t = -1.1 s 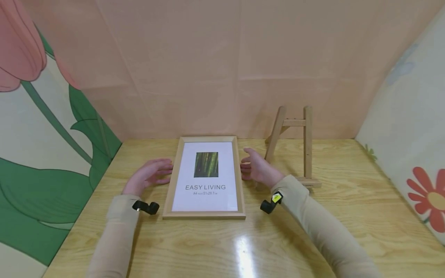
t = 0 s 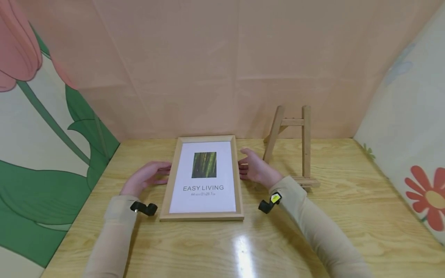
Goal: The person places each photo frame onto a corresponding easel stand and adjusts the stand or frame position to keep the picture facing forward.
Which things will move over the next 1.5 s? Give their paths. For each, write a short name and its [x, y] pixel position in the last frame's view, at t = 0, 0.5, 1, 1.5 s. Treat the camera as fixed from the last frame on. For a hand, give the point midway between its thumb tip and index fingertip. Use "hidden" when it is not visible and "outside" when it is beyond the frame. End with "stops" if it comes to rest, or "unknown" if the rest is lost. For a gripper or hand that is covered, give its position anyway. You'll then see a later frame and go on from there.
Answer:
wooden photo frame with "Easy Living" print: [204, 176] [204, 175] [202, 171] [203, 159]
left hand: [180, 166] [179, 166] [176, 164] [172, 154]

